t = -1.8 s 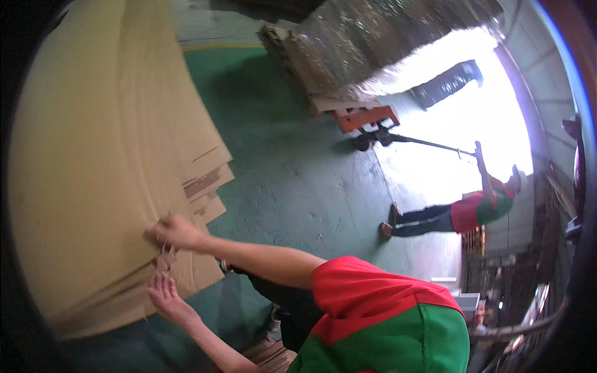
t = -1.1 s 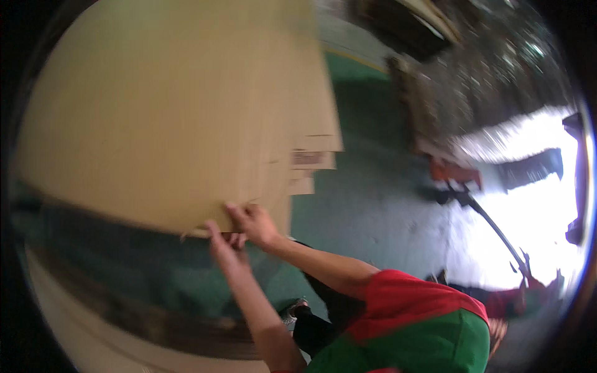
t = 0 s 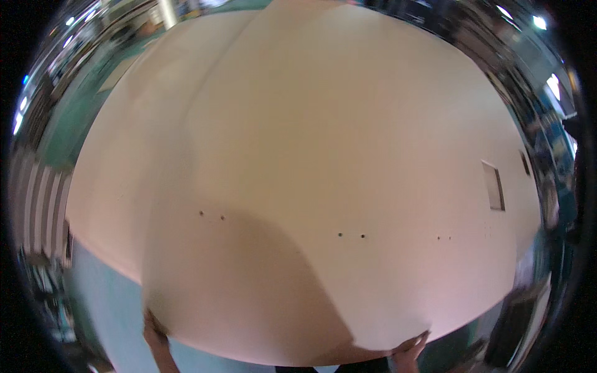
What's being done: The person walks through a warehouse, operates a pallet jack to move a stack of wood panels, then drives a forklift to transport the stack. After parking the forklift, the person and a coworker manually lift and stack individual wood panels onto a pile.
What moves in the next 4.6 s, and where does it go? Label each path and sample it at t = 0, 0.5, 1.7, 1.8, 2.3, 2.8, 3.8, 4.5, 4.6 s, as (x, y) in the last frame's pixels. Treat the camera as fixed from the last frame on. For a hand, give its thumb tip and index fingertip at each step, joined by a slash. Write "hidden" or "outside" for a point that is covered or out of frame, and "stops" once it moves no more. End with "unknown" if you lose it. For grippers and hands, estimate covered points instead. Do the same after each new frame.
large die-cut cardboard sheet: (340, 154) (223, 178) (262, 205) (238, 222) (183, 228) (179, 210) (178, 204) (208, 169) (213, 139)
left hand: (146, 311)/(153, 302) (320, 357)/(317, 350) (262, 307)/(265, 308) (253, 310)/(260, 313) (220, 310)/(218, 318) (219, 296)/(215, 309) (217, 301)/(218, 310) (212, 300)/(215, 300) (202, 298)/(201, 300)
right hand: (424, 336)/(413, 320) (298, 302)/(274, 309) (390, 244)/(392, 244) (372, 259)/(375, 261) (275, 295)/(293, 300) (275, 286)/(292, 293) (273, 286)/(289, 294) (270, 285)/(284, 276) (282, 290)/(287, 285)

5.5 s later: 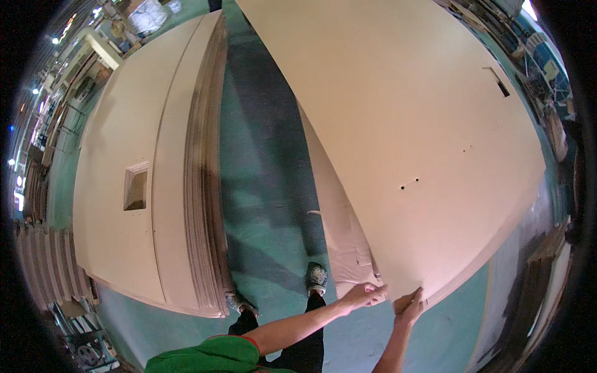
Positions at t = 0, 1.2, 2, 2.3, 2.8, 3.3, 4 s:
large die-cut cardboard sheet: (410, 121) (97, 266) (101, 249) (107, 258) (111, 245) (111, 235) (143, 149)
left hand: (386, 288)/(380, 295) (192, 330)/(198, 329) (121, 299)/(130, 298) (136, 299)/(142, 301) (186, 300)/(198, 305) (184, 298)/(193, 302) (175, 296)/(170, 302)
right hand: (422, 291)/(412, 291) (162, 308)/(166, 312) (217, 250)/(230, 232) (206, 261)/(223, 253) (204, 257)/(226, 262) (206, 255)/(220, 252) (305, 287)/(309, 284)

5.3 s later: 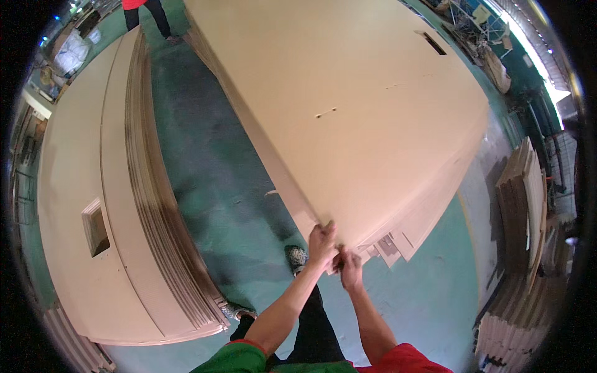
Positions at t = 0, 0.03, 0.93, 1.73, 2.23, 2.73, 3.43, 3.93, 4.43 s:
large die-cut cardboard sheet: (345, 84) (337, 92) (122, 277) (95, 316) (92, 321) (99, 324) (92, 310) (93, 311) (90, 307)
left hand: (334, 223)/(330, 230) (327, 231)/(325, 237) outside (205, 324)/(209, 318) (168, 349)/(172, 351) (202, 339)/(212, 344) (203, 336)/(216, 341) (204, 341)/(218, 343) (216, 336)/(228, 342)
right hand: (346, 246)/(336, 257) (340, 254)/(329, 263) (325, 314)/(314, 312) (187, 304)/(180, 288) (233, 293)/(242, 284) (205, 306)/(218, 296) (198, 303)/(217, 294) (195, 310)/(209, 299) (204, 306)/(215, 295)

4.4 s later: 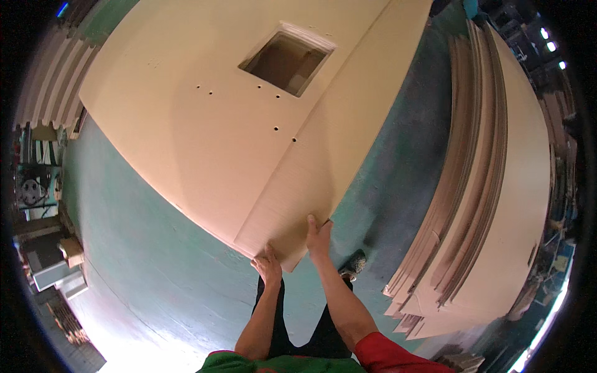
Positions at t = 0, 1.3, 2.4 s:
large die-cut cardboard sheet: (252, 89) (347, 30) (492, 111)
large die-cut cardboard sheet: (521, 173) (521, 173) (506, 224)
left hand: (268, 246)/(261, 256) (254, 227)/(228, 232) (448, 276)/(435, 275)
right hand: (309, 217)/(320, 217) (309, 222)/(326, 207) (448, 299)/(442, 294)

